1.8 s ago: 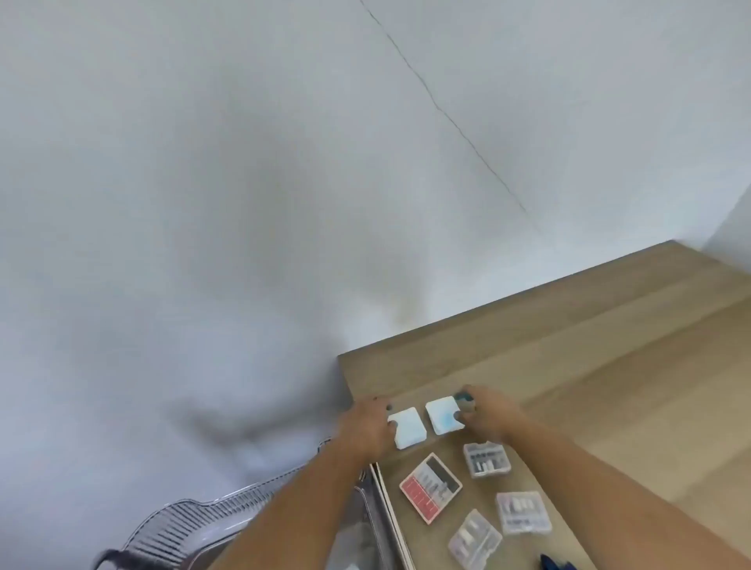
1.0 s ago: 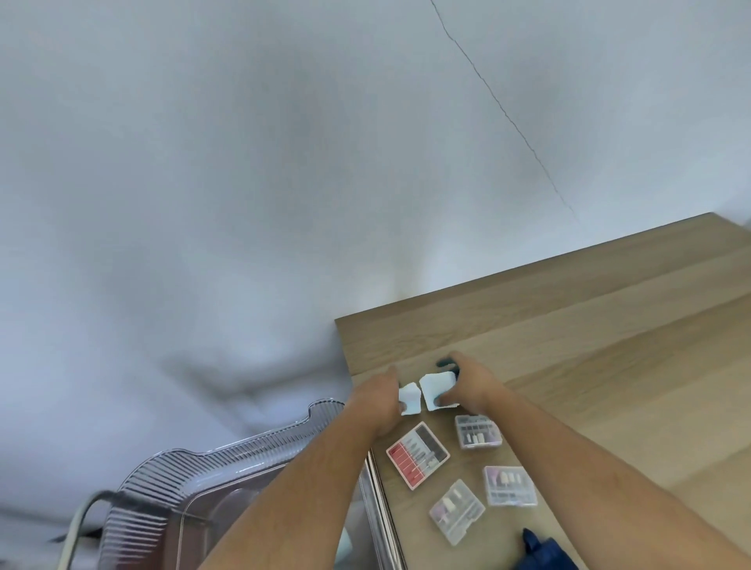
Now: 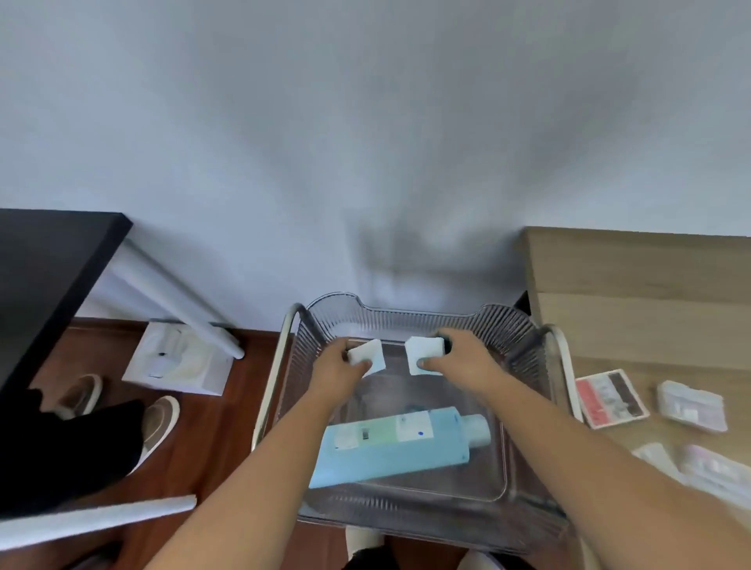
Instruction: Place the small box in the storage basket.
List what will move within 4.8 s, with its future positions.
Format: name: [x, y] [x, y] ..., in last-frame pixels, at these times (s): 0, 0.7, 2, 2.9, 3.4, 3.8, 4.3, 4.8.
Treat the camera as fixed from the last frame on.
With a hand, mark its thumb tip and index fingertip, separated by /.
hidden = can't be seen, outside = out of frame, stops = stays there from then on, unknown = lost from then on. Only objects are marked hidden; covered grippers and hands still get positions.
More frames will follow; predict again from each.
small white square box: [366, 356] [361, 358] [357, 347] [345, 346] stops
small white box with blue mark: [425, 355] [404, 361] [380, 353] [367, 347] stops
small red and black labelled box: [609, 398] [609, 398] [609, 398] [609, 398] [620, 404] [639, 377] [430, 343] [416, 360]
small clear box with dark contents: [691, 405] hidden hidden hidden [686, 410] [727, 387] [484, 346] [454, 358]
left hand: [367, 363]/[363, 351] [368, 367]/[351, 338] [345, 354]/[346, 325] [555, 373]/[559, 333] [609, 410]/[617, 378] [654, 414]/[644, 343] [431, 368]/[432, 319] [412, 374]/[420, 339]
right hand: [419, 368]/[423, 351] [401, 374]/[406, 336] [378, 369]/[381, 334] [613, 377]/[618, 348] [682, 425]/[669, 377] [691, 401]/[703, 355] [478, 363]/[474, 318] [469, 367]/[459, 341]

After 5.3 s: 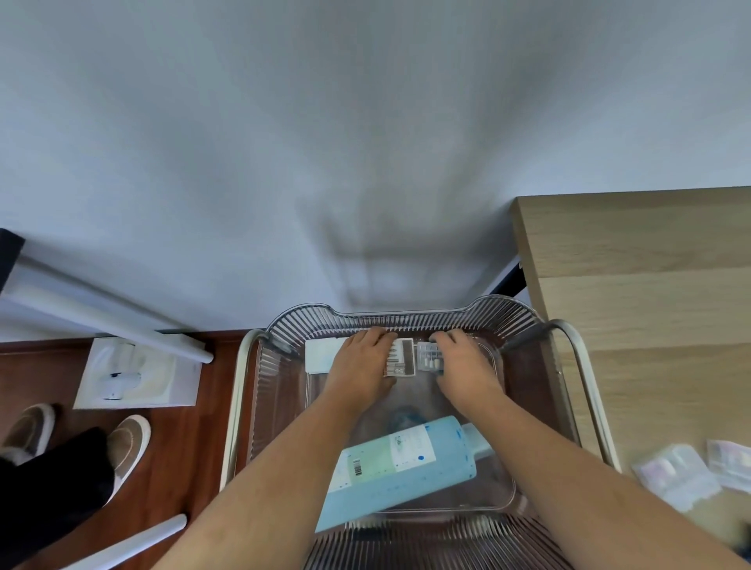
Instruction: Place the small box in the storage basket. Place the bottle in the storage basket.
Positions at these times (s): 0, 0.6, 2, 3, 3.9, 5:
small clear plastic box: [677, 476] [677, 476] [551, 419] [390, 350] [389, 335] [389, 335]
small clear plastic box: [731, 464] [731, 464] [703, 458] [424, 349] [427, 340] [427, 340]
left hand: [394, 376]/[393, 329] [403, 372]/[393, 320] [574, 468]/[595, 418] [388, 366]/[382, 323] [383, 390]/[378, 345] [376, 495]/[372, 429]
right hand: [447, 370]/[431, 334] [450, 368]/[449, 331] [699, 509]/[723, 437] [427, 364]/[423, 322] [457, 375]/[448, 340] [494, 462]/[473, 422]

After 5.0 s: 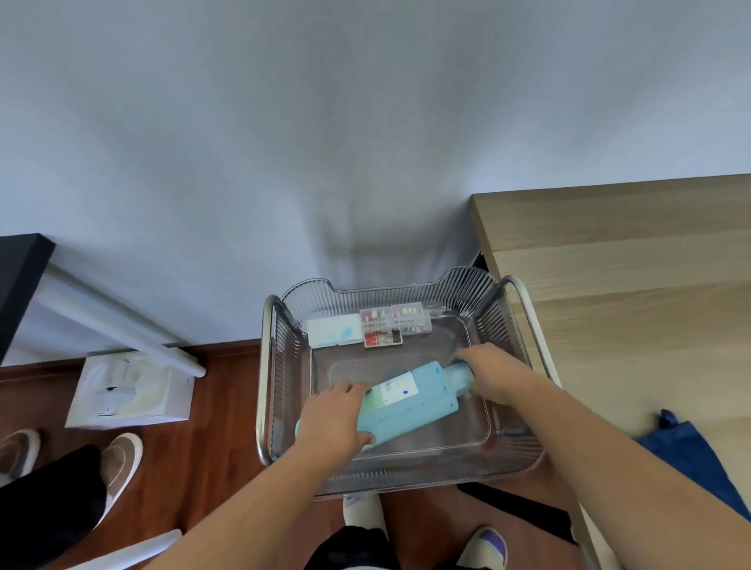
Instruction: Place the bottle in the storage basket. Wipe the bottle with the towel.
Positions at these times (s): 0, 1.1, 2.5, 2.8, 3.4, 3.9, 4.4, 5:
light blue bottle with white cap: [390, 405] [420, 383] [421, 379] [421, 379] [421, 379] [421, 379] [421, 373] [417, 383]
dark blue towel: [695, 462] [695, 462] [691, 489] [722, 507] [580, 502] [471, 411] [461, 394] [454, 400]
left hand: [377, 429]/[370, 379] [416, 422]/[393, 380] [699, 551]/[682, 526] outside [518, 490]/[523, 497] [422, 448]/[420, 420] [451, 395]/[443, 342] [450, 389]/[443, 350]
right hand: [470, 393]/[452, 368] [436, 392]/[411, 335] [738, 542]/[709, 515] [742, 534]/[728, 491] [630, 476]/[644, 484] [502, 363]/[502, 369] [460, 345]/[463, 346] [465, 372]/[454, 352]

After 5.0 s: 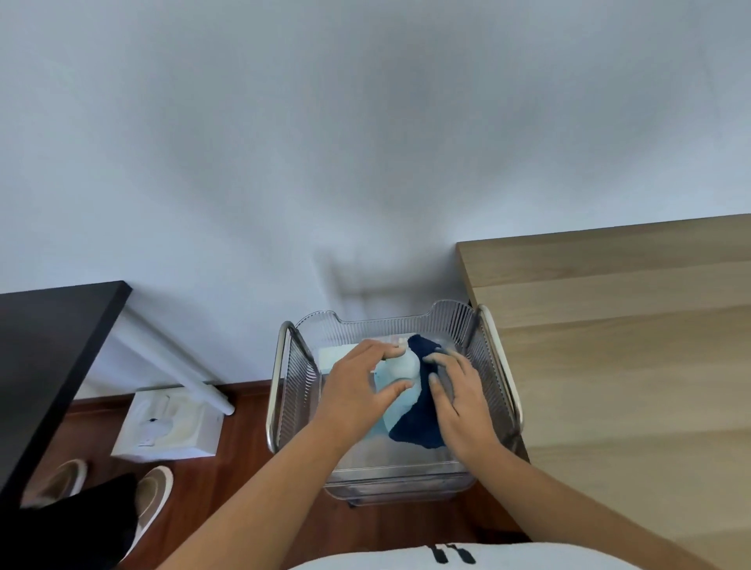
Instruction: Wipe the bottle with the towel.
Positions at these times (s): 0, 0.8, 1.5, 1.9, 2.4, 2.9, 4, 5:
dark blue towel: [424, 400] [422, 402] [413, 385] [413, 392] [421, 399] [430, 392] [483, 409] [456, 402]
left hand: [411, 382]/[406, 352] [411, 381]/[406, 351] [408, 380]/[403, 349] [409, 380]/[405, 349] [409, 382]/[404, 351] [411, 383]/[408, 351] [426, 392]/[410, 340] [418, 390]/[411, 348]
right hand: [430, 375]/[421, 359] [424, 382]/[415, 349] [420, 356]/[403, 343] [424, 372]/[414, 352] [434, 367]/[411, 358] [439, 352]/[418, 355] [502, 372]/[483, 369] [477, 372]/[459, 358]

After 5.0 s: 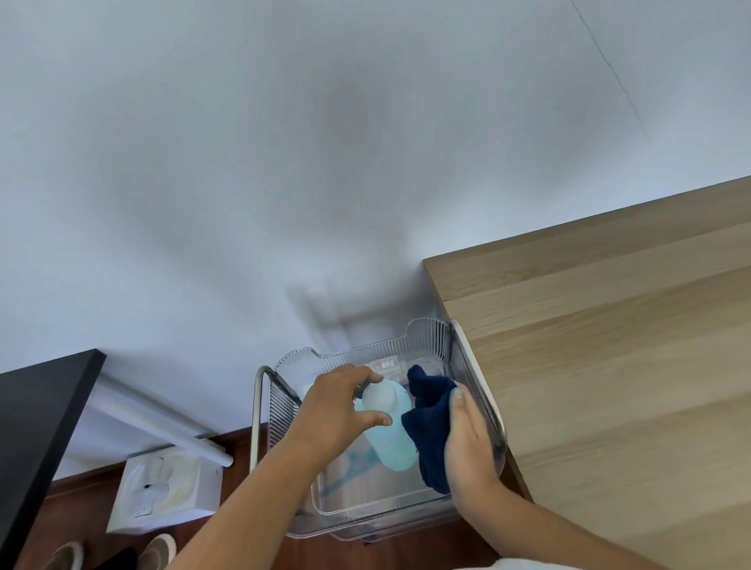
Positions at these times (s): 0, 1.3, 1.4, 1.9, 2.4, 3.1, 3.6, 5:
light blue bottle with white cap: [391, 425] [373, 407] [374, 407] [376, 409] [374, 409] [379, 411] [388, 418] [377, 413]
dark blue towel: [431, 425] [386, 422] [392, 418] [392, 421] [390, 420] [398, 421] [431, 426] [391, 426]
right hand: [450, 390]/[433, 377] [400, 407]/[391, 378] [402, 391]/[385, 377] [402, 392]/[387, 378] [399, 396]/[388, 377] [403, 378]/[382, 377] [452, 391]/[438, 390] [399, 391]/[383, 376]

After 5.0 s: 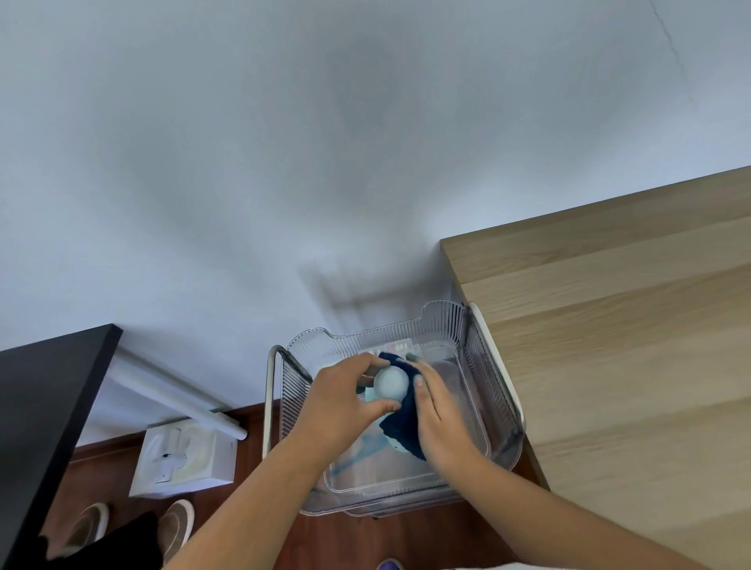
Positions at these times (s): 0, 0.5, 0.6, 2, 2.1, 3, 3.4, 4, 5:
light blue bottle with white cap: [392, 397] [386, 397] [387, 394] [390, 397] [393, 397] [366, 359] [352, 355] [344, 370] [301, 341]
dark blue towel: [406, 411] [407, 401] [412, 407] [415, 420] [416, 424] [375, 354] [359, 313] [350, 313] [338, 382]
left hand: [401, 407]/[392, 366] [397, 405]/[388, 364] [397, 405]/[388, 367] [398, 412]/[380, 360] [396, 427]/[358, 366] [349, 305]/[352, 277] [333, 286]/[317, 245] [307, 281]/[315, 242] [256, 234]/[247, 196]
right hand: [414, 375]/[398, 360] [409, 368]/[386, 360] [415, 361]/[391, 373] [423, 373]/[400, 367] [424, 374]/[401, 368] [369, 347]/[390, 281] [345, 296]/[357, 211] [328, 287]/[337, 196] [310, 368]/[315, 251]

